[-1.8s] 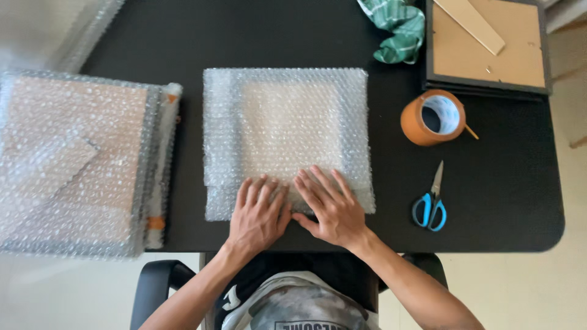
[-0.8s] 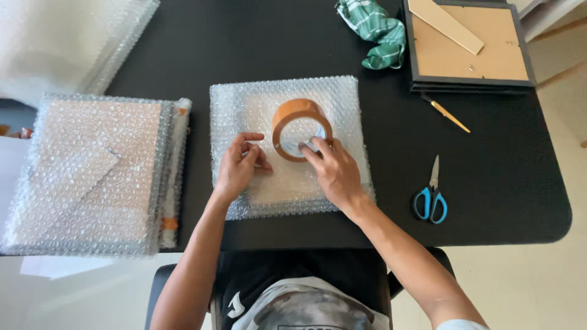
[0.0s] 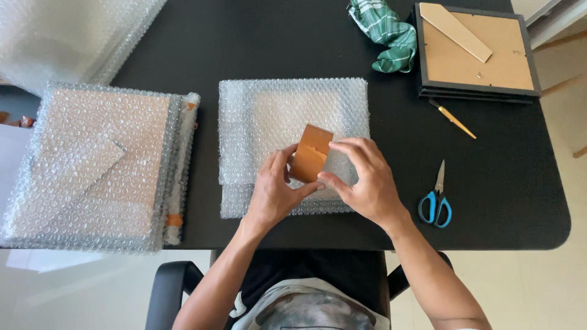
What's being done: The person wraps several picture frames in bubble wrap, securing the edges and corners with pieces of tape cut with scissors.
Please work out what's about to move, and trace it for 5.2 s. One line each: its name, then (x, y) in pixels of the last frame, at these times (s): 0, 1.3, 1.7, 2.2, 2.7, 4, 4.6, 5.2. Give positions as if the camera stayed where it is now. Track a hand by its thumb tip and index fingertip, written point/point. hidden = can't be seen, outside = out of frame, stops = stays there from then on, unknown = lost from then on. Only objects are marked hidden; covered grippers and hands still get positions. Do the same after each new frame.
roll of brown packing tape: (311, 154) (318, 154) (320, 154) (318, 159) (319, 163) (358, 132) (428, 138) (426, 139)
narrow strip of brown tape: hidden hidden hidden (329, 193) (343, 177) (420, 96) (389, 113) (308, 193)
left hand: (320, 187)/(296, 144) (330, 180)/(300, 145) (334, 181)/(303, 146) (327, 185)/(299, 147) (328, 194)/(302, 147) (301, 194)/(285, 153) (293, 198)/(294, 178) (290, 194)/(292, 183)
right hand: (318, 176)/(329, 146) (328, 170)/(331, 170) (334, 168)/(339, 133) (329, 214)/(328, 212) (352, 170)/(353, 171) (353, 152)/(424, 108) (388, 136)/(396, 121) (306, 193)/(314, 190)

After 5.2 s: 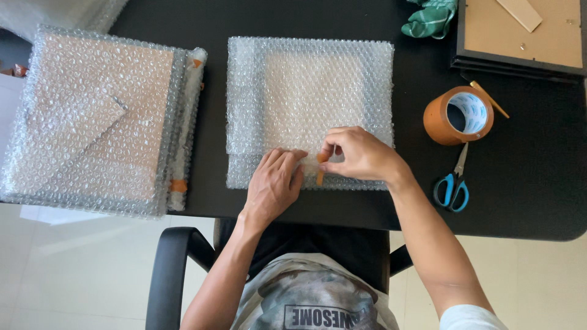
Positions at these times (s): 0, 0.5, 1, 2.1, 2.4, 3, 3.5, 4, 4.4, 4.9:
roll of brown packing tape: (458, 116) (458, 116) (458, 116) (418, 129) (412, 134) (416, 141) (418, 141) (440, 141) (444, 149) (447, 157)
blue-handled scissors: (456, 177) (456, 177) (456, 177) (456, 177) (456, 177) (456, 177) (456, 177) (456, 177) (496, 192) (583, 198)
narrow strip of brown tape: (321, 167) (319, 160) (318, 165) hidden hidden hidden hidden (352, 179) stops
left hand: (302, 167)/(305, 155) (307, 185)/(313, 177) (301, 188)/(313, 187) (400, 151)/(408, 118) (396, 134)/(395, 124) (384, 132)/(383, 133) (388, 135)/(386, 136) (434, 118)/(430, 116) (444, 150)/(451, 120) (451, 155)/(469, 134)
right hand: (319, 167)/(328, 164) (321, 169)/(321, 156) (319, 148)/(325, 127) (427, 157)/(432, 128) (415, 162)/(422, 133) (421, 158)/(421, 138) (417, 150)/(420, 129) (440, 140)/(448, 125) (447, 210)/(462, 206) (528, 211)/(536, 200)

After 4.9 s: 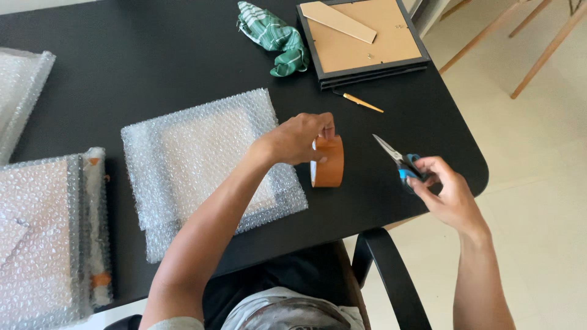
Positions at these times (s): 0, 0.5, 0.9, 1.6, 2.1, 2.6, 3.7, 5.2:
roll of brown packing tape: (327, 162) (329, 162) (331, 166) (336, 184) (340, 185) (345, 184) (342, 179) (346, 183)
blue-handled scissors: (402, 163) (371, 156) (366, 151) (369, 169) (371, 174) (372, 174) (400, 169) (385, 156)
short piece of brown tape: hidden hidden hidden hidden hidden hidden (337, 152) (348, 165)
left hand: (324, 160)/(330, 139) (327, 158)/(331, 140) (330, 142)/(329, 139) (341, 157)/(342, 156) (339, 162)/(345, 161) (344, 161)/(351, 161) (324, 151)/(326, 147) (337, 162)/(338, 160)
right hand: (411, 183)/(415, 171) (381, 181)/(382, 150) (376, 176)/(378, 145) (366, 196)/(383, 163) (368, 202)/(389, 170) (370, 199)/(392, 169) (395, 182)/(414, 184) (355, 171)/(355, 172)

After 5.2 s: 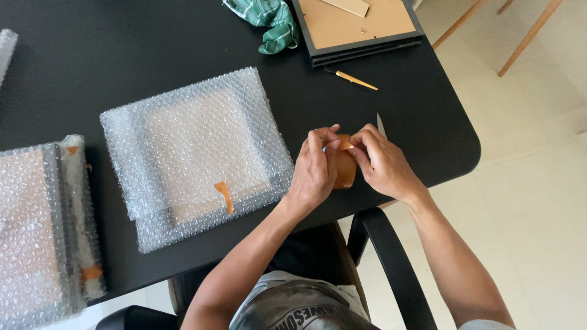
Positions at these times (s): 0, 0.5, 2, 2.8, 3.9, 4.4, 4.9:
roll of brown packing tape: (342, 163) (341, 161) (341, 161) (342, 158) (346, 130) stops
short piece of brown tape: (344, 144) (343, 141) (344, 139) (340, 133) (234, 171) (295, 110) (267, 123)
left hand: (333, 142)/(334, 140) (331, 142)/(331, 141) (332, 139)/(332, 137) (331, 137)/(330, 136) (233, 177)/(213, 160) (131, 201)/(110, 192) (118, 156)/(86, 142)
right hand: (351, 151)/(351, 151) (349, 152)/(352, 147) (352, 151)/(352, 146) (359, 156)/(357, 152) (240, 170)/(246, 169) (290, 150)/(301, 119) (275, 178)/(268, 134)

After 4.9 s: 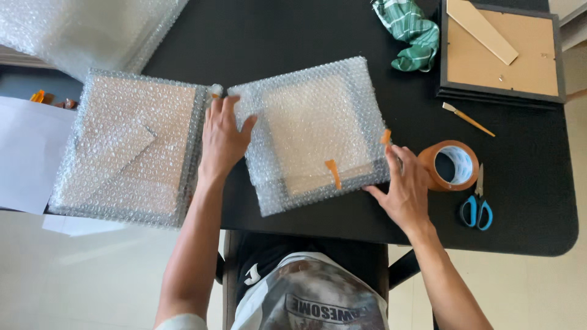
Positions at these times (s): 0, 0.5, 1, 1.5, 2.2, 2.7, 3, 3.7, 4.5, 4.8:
bubble-wrapped picture frame: (310, 135) (315, 125) (307, 115) (304, 117) (293, 116) stops
short piece of brown tape: (386, 138) (410, 82) (295, 166) (277, 186) (276, 176) (271, 156) (271, 161) (269, 149) (275, 176) (267, 176)
left hand: (255, 119)/(238, 99) (258, 131)/(238, 126) (247, 190)/(262, 182) (253, 182)/(257, 177) (260, 196)/(266, 195) (261, 181)/(261, 173) (264, 177)/(264, 172) (264, 189)/(263, 185) (264, 180)/(263, 177) (262, 179)/(262, 177)
right hand: (367, 187)/(386, 148) (381, 137)/(412, 90) (306, 198)/(296, 168) (279, 195)/(270, 184) (280, 194)/(270, 178) (277, 186)/(271, 162) (277, 188)/(271, 162) (272, 187)/(269, 155) (275, 177)/(282, 173) (271, 181)/(275, 178)

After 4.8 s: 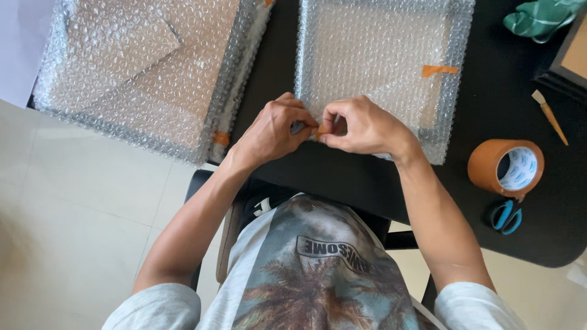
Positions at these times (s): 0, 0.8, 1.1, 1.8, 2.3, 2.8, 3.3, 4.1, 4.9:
bubble-wrapped picture frame: (381, 66) (379, 65) (380, 65) (382, 67) (381, 67) (383, 68) (390, 67) (399, 72) (424, 76)
left hand: (312, 133)/(313, 131) (311, 130)/(312, 131) (327, 136)/(316, 128) (314, 135)/(316, 114) (317, 134)/(317, 129) (321, 132)/(316, 125) (328, 151)/(318, 121) (387, 157)/(392, 154) (431, 184)/(446, 169)
right hand: (324, 139)/(330, 137) (315, 138)/(325, 125) (313, 139)/(325, 119) (319, 133)/(323, 121) (320, 118)/(335, 110) (332, 103)/(338, 113) (402, 118)/(405, 118) (417, 166)/(424, 154) (540, 180)/(584, 183)

